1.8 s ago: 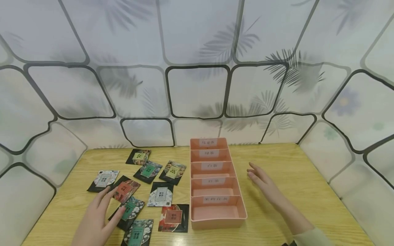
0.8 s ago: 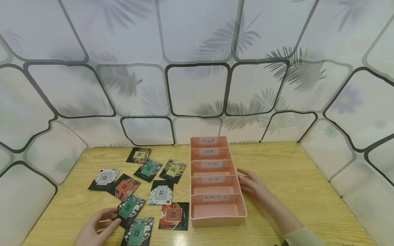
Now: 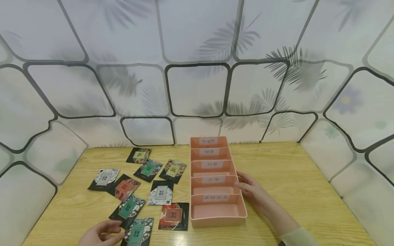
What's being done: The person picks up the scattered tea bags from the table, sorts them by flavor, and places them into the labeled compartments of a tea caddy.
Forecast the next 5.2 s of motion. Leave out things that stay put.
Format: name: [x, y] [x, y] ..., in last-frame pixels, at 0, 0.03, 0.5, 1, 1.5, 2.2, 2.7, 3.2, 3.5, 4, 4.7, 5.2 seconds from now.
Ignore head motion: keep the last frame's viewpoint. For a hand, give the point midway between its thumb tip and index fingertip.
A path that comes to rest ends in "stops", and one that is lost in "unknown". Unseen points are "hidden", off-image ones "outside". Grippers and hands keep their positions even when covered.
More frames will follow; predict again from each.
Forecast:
green and black tea bag: [137, 232] [137, 232] [137, 232] [138, 233] [139, 232] [141, 234] [140, 221] [145, 200] [155, 193] [172, 188] [196, 191] [205, 194]
left hand: [124, 229] [124, 230] [129, 239] [131, 238] [133, 236] [133, 232] [133, 216] [139, 197] [148, 189] [165, 184] [189, 188] [198, 193]

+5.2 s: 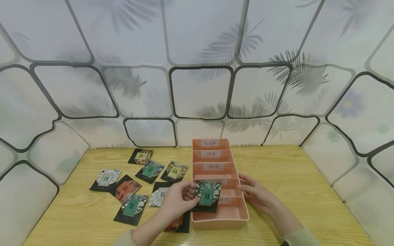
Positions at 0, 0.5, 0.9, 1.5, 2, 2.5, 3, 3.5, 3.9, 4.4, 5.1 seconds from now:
green and black tea bag: [207, 196] [211, 197] [214, 199] [213, 202] [213, 201] [212, 201] [210, 204] [207, 207] stops
left hand: [200, 195] [204, 195] [207, 195] [208, 195] [208, 197] [205, 196] [203, 193] [200, 191] [189, 187] [168, 178] [147, 185]

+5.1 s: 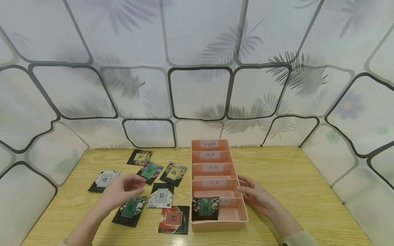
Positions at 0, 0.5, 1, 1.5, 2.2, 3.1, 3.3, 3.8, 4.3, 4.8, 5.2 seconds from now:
green and black tea bag: [129, 210] [129, 210] [129, 210] [128, 210] [128, 210] [129, 209] [131, 207] [137, 202] [144, 190] [165, 182] [189, 181]
left hand: [146, 186] [144, 192] [144, 198] [143, 199] [144, 200] [144, 195] [145, 192] [149, 186] [155, 173] [175, 164] [198, 164]

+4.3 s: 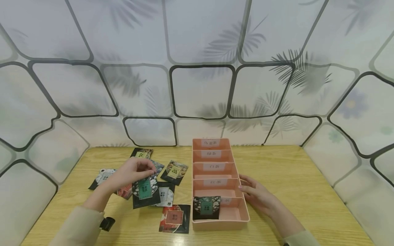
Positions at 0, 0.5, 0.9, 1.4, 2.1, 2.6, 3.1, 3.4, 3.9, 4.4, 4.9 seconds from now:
green and black tea bag: [145, 189] [167, 181] [191, 181] [210, 187] [219, 202] [219, 207] stops
left hand: [156, 172] [176, 163] [199, 164] [219, 172] [231, 189] [232, 197] [233, 200] [233, 200] [233, 195] [223, 186] [201, 181]

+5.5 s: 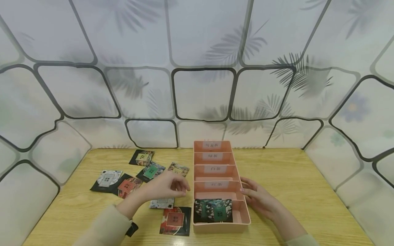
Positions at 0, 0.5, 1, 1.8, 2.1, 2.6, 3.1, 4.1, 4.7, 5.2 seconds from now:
red and black tea bag: [175, 221] [175, 221] [175, 221] [174, 220] [175, 220] [175, 214] [175, 203] [183, 179] [193, 174] [204, 176]
left hand: [187, 193] [186, 204] [187, 211] [186, 210] [185, 206] [181, 198] [178, 186] [178, 165] [188, 160] [202, 162]

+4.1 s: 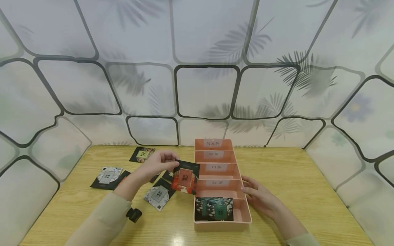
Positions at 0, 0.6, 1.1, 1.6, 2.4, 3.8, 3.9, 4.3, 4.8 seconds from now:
red and black tea bag: [185, 178] [195, 172] [206, 174] [209, 181] [210, 187] [211, 184] [213, 183] [212, 188] [209, 190]
left hand: [180, 163] [190, 158] [203, 160] [213, 168] [218, 178] [218, 174] [221, 174] [224, 184] [221, 188]

